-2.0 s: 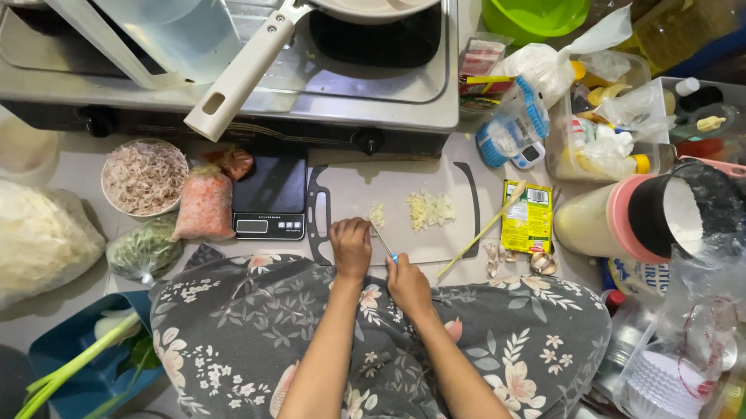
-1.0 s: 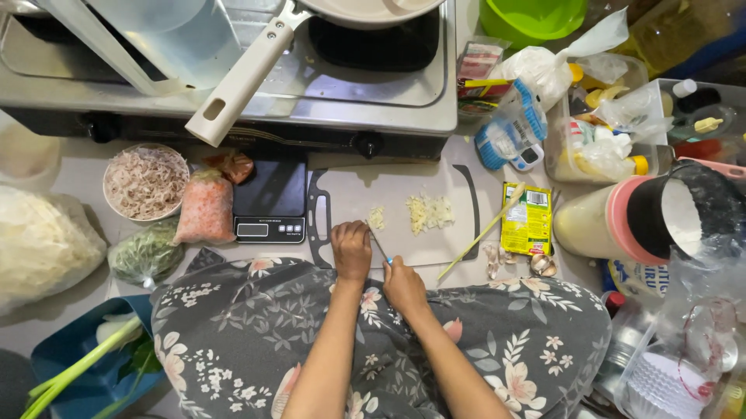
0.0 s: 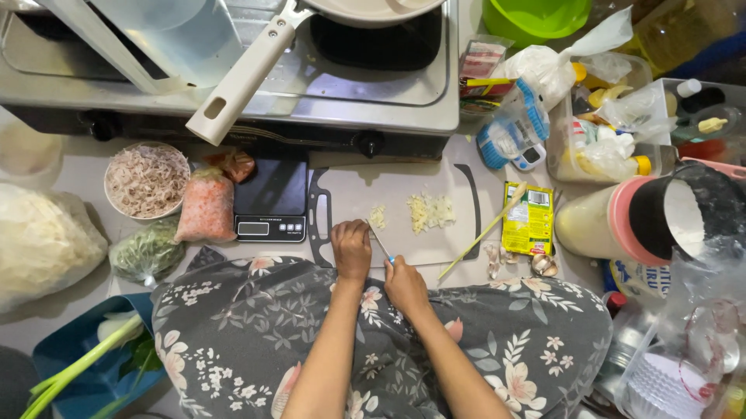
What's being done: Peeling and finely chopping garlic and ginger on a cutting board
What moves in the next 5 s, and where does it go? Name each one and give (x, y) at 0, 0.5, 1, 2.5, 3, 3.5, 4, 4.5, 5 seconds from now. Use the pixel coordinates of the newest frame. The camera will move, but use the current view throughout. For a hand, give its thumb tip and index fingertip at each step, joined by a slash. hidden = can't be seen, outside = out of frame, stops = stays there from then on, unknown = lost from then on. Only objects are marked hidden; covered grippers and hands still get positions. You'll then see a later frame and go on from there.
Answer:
left hand: (368, 229)/(370, 226) (365, 228)/(365, 225) (367, 229)/(366, 227) (367, 237)/(364, 213) (367, 235)/(365, 212) (367, 234)/(364, 212) (370, 233)/(364, 211) (371, 235)/(366, 211) (359, 235)/(357, 212)

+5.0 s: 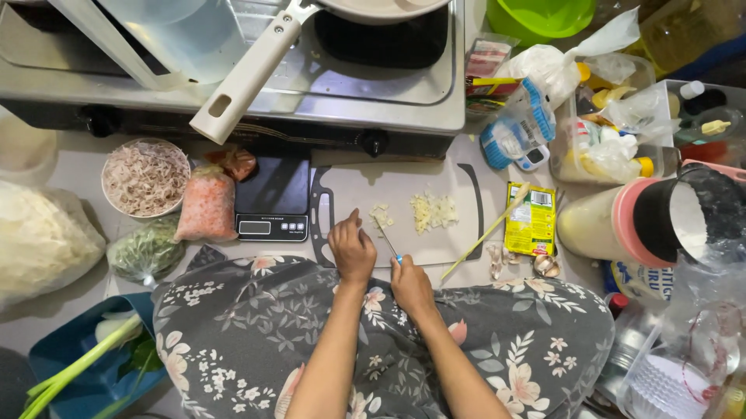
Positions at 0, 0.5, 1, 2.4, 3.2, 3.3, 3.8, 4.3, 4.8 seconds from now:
left hand: (362, 234)/(360, 211) (369, 236)/(366, 211) (362, 233)/(358, 211) (380, 246)/(365, 207) (373, 240)/(364, 208) stops
right hand: (395, 258)/(402, 272) (393, 259)/(401, 272) (394, 260)/(402, 272) (395, 258)/(402, 269) (395, 258)/(403, 271) (395, 258)/(403, 271) (393, 260)/(402, 272) (396, 259)/(403, 272) (399, 259)/(411, 253)

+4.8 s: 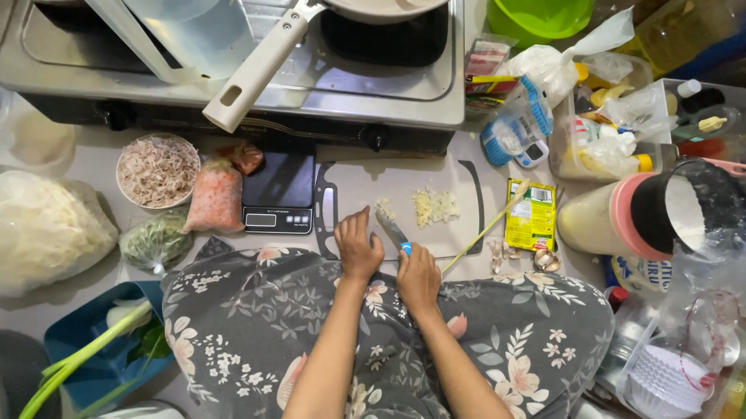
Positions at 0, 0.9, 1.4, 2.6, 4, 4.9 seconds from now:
right hand: (400, 252)/(412, 246) (402, 251)/(409, 261) stops

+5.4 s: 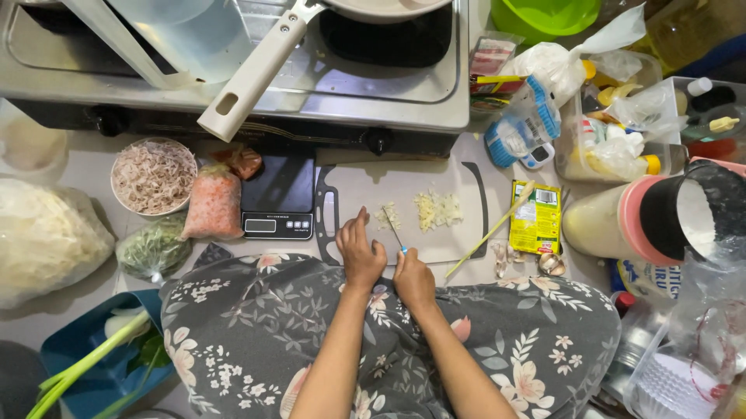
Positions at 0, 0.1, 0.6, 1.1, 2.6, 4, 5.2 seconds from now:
left hand: (374, 245)/(364, 207) (375, 245)/(364, 208) (375, 245)/(365, 208) (373, 246)/(364, 208) (374, 246)/(365, 209) (364, 244)/(357, 221) (365, 243)/(361, 221)

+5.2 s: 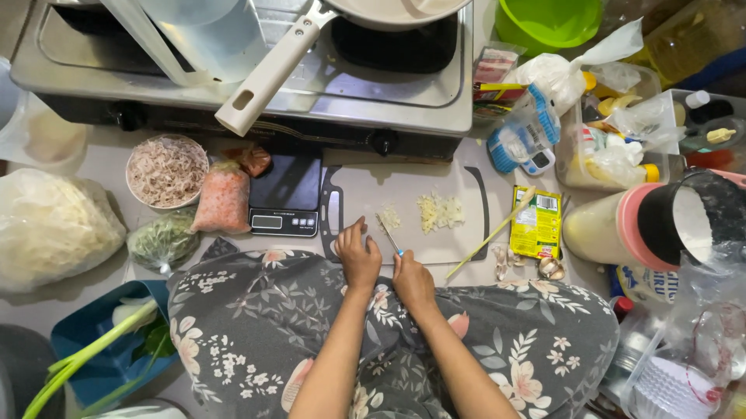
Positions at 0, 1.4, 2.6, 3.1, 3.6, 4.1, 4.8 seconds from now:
small pile of chopped garlic: (389, 219) (392, 216) (389, 217) (388, 218) (389, 217) (388, 216) (404, 214)
left hand: (369, 240)/(366, 219) (375, 240)/(373, 217) (372, 242)/(354, 210) (370, 241)/(353, 211) (369, 241)/(357, 214) (378, 244)/(378, 225) (369, 241)/(349, 210)

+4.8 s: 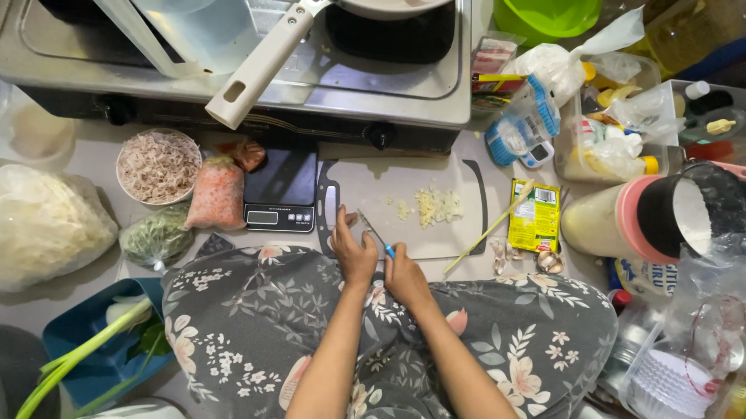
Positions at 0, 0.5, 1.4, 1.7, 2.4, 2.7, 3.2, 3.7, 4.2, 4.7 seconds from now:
small knife with blue handle: (380, 240) (398, 226) (414, 231) (423, 230) (426, 233) (405, 232) (417, 232) (396, 238) (424, 234) (426, 231)
small pile of chopped garlic: (402, 209) (423, 208) (425, 204) (426, 205) (426, 203) hidden hidden hidden hidden hidden
left hand: (367, 237)/(345, 206) (368, 237)/(347, 208) (396, 252)/(380, 206) (385, 242)/(365, 207) (353, 236)/(336, 208) (371, 234)/(349, 202) (370, 231)/(356, 210) (353, 233)/(346, 216) (352, 232)/(350, 218) (353, 232)/(353, 218)
right hand: (390, 257)/(395, 252) (398, 242)/(404, 242) (418, 246)/(418, 245) (425, 245)/(427, 243) (424, 246)/(431, 246) (409, 248)/(411, 245) (418, 245)/(422, 242) (402, 251)/(409, 243) (421, 251)/(429, 247) (426, 249)/(433, 247)

